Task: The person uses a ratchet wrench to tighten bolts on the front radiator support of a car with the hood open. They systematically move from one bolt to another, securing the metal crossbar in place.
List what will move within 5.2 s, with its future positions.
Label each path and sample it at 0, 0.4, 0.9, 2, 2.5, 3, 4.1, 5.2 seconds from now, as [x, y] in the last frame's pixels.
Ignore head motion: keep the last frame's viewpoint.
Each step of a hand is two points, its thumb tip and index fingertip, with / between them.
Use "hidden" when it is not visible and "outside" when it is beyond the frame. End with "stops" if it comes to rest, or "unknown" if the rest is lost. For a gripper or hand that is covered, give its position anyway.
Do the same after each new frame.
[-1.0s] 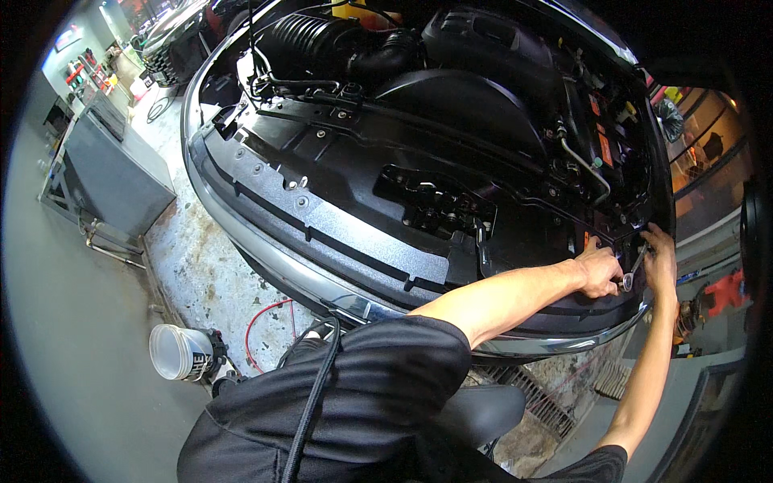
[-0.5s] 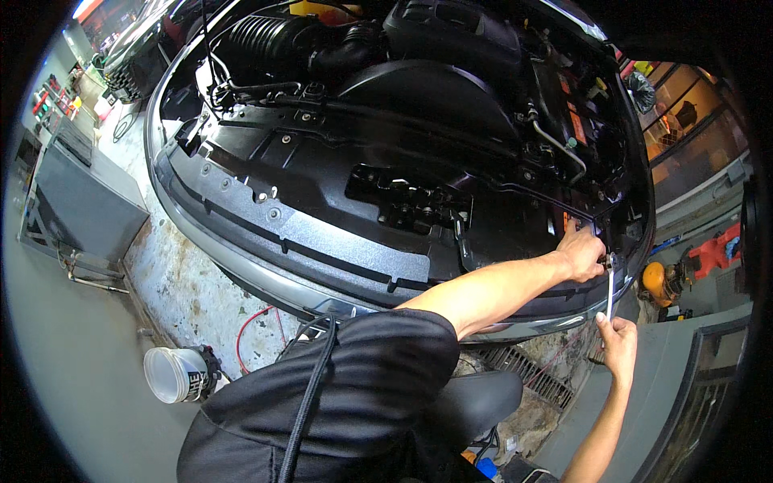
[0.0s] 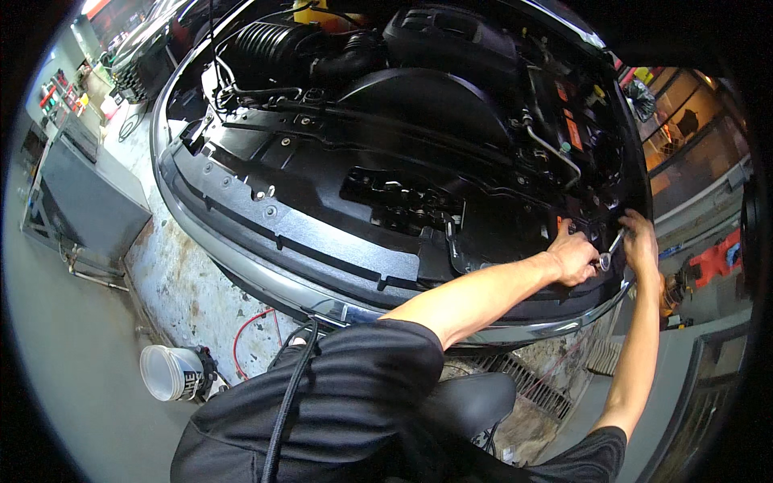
silver ratchet wrench: [612, 249] [603, 289] [607, 246] [605, 239] [605, 292] [610, 247] [589, 258] hidden
left hand: [590, 275]/[590, 268] [591, 272]/[588, 265] [589, 272]/[588, 262] [587, 269]/[586, 260] [595, 272]/[592, 266] [591, 274]/[589, 267] [575, 266]/[575, 260] [501, 403]/[507, 397]
right hand: [629, 240]/[626, 224] [595, 321]/[600, 333] [624, 241]/[622, 225] [618, 225]/[614, 208] [595, 322]/[600, 336] [620, 227]/[614, 217] [583, 261]/[589, 245] [588, 266]/[599, 272]

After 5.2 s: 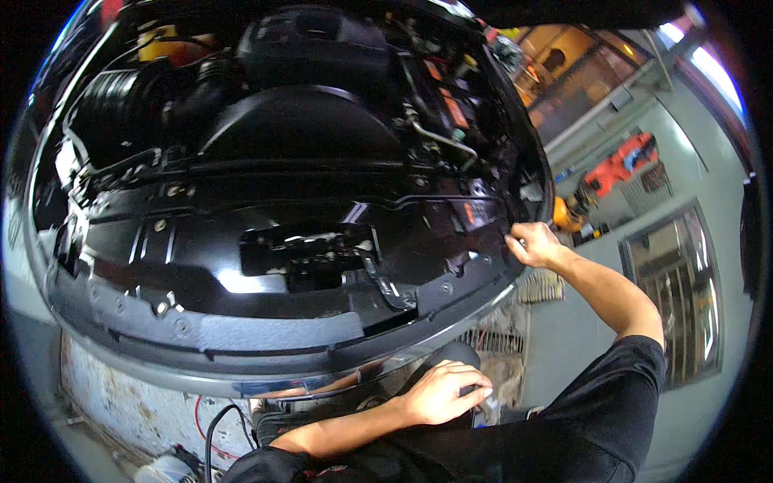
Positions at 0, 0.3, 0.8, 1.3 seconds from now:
left hand: [486, 395]/[487, 386] [489, 407]/[491, 399] [489, 411]/[487, 402] [480, 417]/[479, 408]

